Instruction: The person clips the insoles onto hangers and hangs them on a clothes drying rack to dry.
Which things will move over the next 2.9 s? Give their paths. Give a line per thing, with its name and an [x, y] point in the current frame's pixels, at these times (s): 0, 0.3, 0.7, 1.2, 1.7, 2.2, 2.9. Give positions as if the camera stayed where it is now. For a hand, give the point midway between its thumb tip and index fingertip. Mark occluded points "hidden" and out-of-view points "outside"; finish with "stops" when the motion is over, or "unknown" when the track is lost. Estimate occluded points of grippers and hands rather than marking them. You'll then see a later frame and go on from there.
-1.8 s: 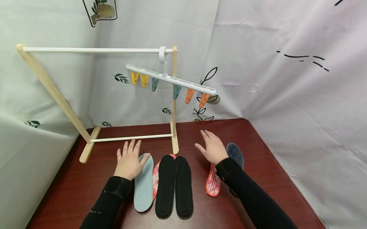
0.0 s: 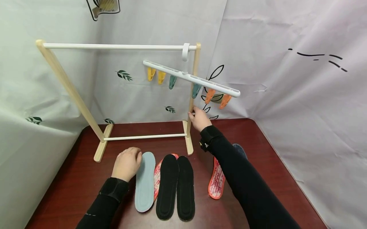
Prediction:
wooden drying rack with white rails: [120, 47] [130, 48] [143, 50] [154, 51] stops
white hanger with colored clips: [185, 76] [195, 77] [206, 79] [218, 81] stops
left hand: [139, 153] [140, 155] [142, 157] [141, 167] [142, 171] [143, 174] [141, 171]
right hand: [190, 112] [197, 113] [206, 115] [215, 117] [216, 117] [196, 118] [177, 79]

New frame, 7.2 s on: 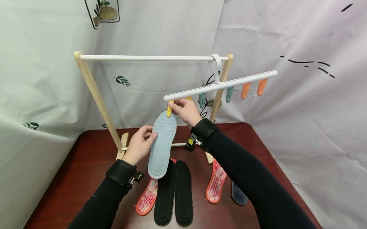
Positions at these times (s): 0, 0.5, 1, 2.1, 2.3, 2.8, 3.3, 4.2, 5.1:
light blue insole: [162, 144] [164, 142] [172, 124] stops
black insole: [166, 193] [166, 193] [166, 193] [166, 192] [165, 192] [165, 192] [165, 192] [165, 191] [163, 173]
left hand: [156, 133] [155, 134] [151, 151] [162, 189] [162, 190] [162, 190] [161, 190] [160, 187] [156, 169]
right hand: [169, 103] [170, 103] [173, 103] [179, 110] [182, 104] [189, 94] [186, 86] [180, 91] [182, 96]

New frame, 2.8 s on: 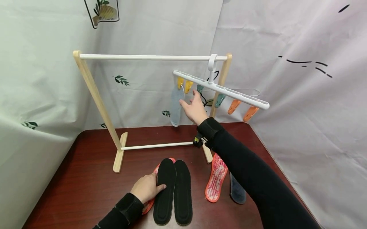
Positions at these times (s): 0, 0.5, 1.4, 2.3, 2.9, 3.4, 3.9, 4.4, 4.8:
black insole: [165, 191] [165, 191] [165, 191] [163, 173] [169, 153] [175, 146] [180, 142] stops
left hand: [161, 189] [160, 190] [160, 186] [156, 169] [162, 150] [166, 143] [170, 138] stops
right hand: [188, 94] [185, 85] [179, 91] [181, 95] [182, 97] stops

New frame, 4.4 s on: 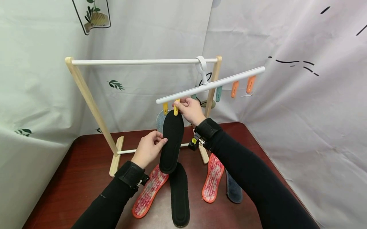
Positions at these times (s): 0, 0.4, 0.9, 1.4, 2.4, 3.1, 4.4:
black insole: [171, 141] [172, 141] [172, 140] [177, 120] stops
left hand: [165, 140] [165, 140] [163, 143] [158, 153] [156, 187] stops
right hand: [176, 101] [176, 101] [176, 101] [176, 101] [183, 116] [189, 110] [186, 92]

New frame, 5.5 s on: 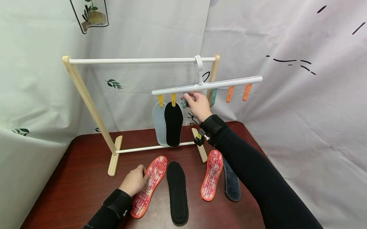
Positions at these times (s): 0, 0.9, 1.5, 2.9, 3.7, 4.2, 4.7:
red patterned insole: [149, 186] [164, 149] [173, 139] [179, 133] [185, 121] stops
left hand: [146, 177] [156, 146] [166, 136] [168, 131] [165, 144] [168, 169] [173, 185]
right hand: [185, 93] [186, 93] [185, 95] [186, 97] [188, 98] [191, 106] [197, 117]

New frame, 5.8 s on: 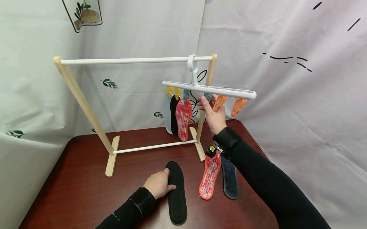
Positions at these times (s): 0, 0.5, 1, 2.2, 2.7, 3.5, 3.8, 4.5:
black insole: [177, 192] [175, 192] [175, 191] [192, 144] [197, 137] [197, 135] [198, 134] [200, 128]
left hand: [172, 186] [173, 182] [173, 180] [186, 135] [192, 128] [191, 128] [190, 133] [181, 149]
right hand: [204, 95] [205, 94] [205, 94] [206, 95] [205, 95] [205, 95] [206, 94] [205, 103]

